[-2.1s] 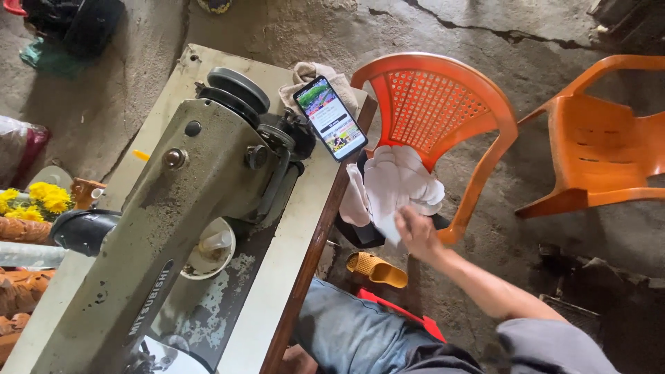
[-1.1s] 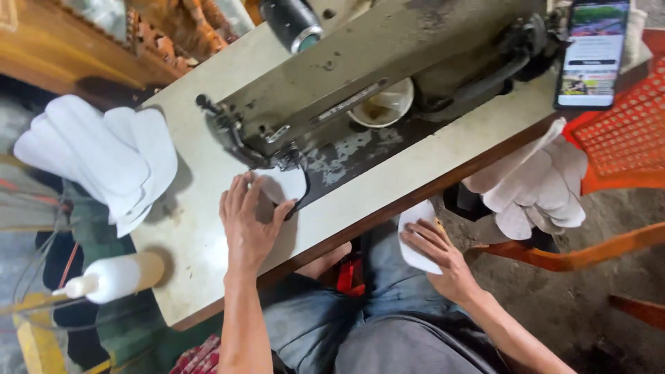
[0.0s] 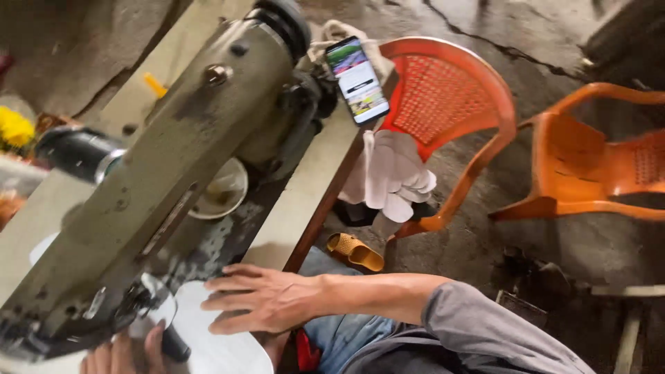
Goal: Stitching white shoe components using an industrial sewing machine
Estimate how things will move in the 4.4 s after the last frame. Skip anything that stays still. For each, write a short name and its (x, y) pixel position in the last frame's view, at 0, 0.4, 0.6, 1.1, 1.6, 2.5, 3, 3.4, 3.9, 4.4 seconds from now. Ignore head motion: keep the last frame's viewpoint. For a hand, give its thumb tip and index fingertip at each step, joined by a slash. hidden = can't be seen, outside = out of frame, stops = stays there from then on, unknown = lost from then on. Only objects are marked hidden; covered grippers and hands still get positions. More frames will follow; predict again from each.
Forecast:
white fabric insole: (44, 249) (58, 247) (63, 245) (57, 256) (29, 276) (45, 263) (29, 297) outside outside outside
white fabric insole: (220, 338) (218, 339) (209, 336) (206, 337) (202, 335) (183, 321) (175, 317) (166, 319) (169, 323) (163, 326)
left hand: (165, 330)/(133, 324) (163, 325)/(139, 350) (152, 326)/(126, 328) (136, 327)/(107, 317) (122, 320)/(80, 315) (79, 340)/(52, 331) (43, 370)/outside outside (219, 355)/(192, 352) (212, 354)/(177, 349)
right hand: (234, 326)/(216, 330) (247, 340)/(214, 317) (209, 326)/(200, 323) (207, 314)/(194, 322) (230, 297)/(185, 322) (225, 333)/(206, 328) (227, 316)/(207, 326) (219, 336)/(205, 331) (214, 346)/(207, 334) (200, 341)/(183, 321)

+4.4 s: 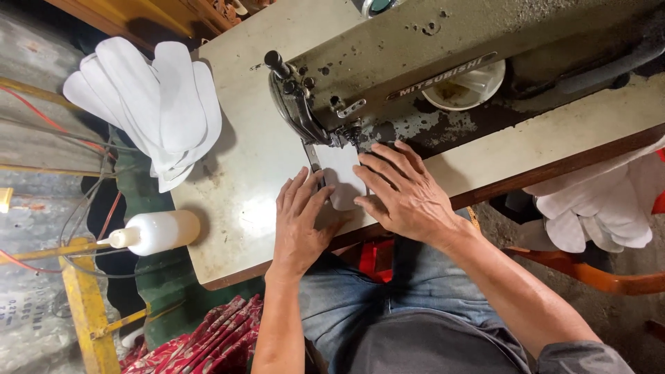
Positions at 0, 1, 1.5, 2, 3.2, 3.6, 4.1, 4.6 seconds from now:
white fabric insole: (337, 164) (333, 160) (330, 156) (327, 154) (288, 120) (278, 143) (284, 168) (312, 191)
left hand: (350, 213)/(333, 189) (337, 196)/(320, 163) (333, 184)/(317, 145) (335, 174)/(318, 133) (330, 167)/(311, 144) (332, 179)/(313, 155) (336, 184)/(310, 159) (352, 215)/(329, 186)
right hand: (355, 198)/(354, 173) (353, 200)/(347, 180) (347, 201)/(344, 170) (341, 196)/(344, 164) (338, 190)/(345, 156) (341, 188)/(344, 158) (343, 189)/(345, 159) (345, 184)/(346, 161)

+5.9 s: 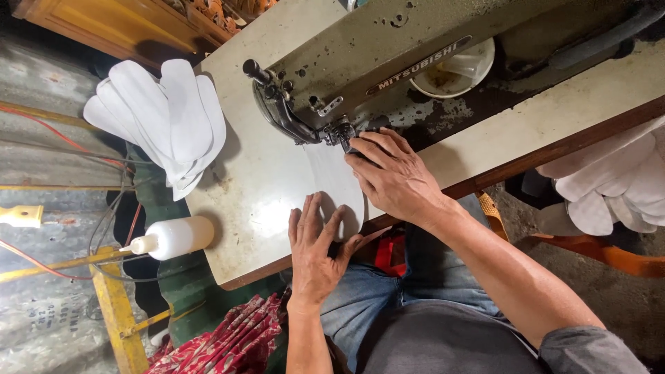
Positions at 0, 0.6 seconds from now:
left hand: (362, 235)/(344, 207) (350, 224)/(333, 198)

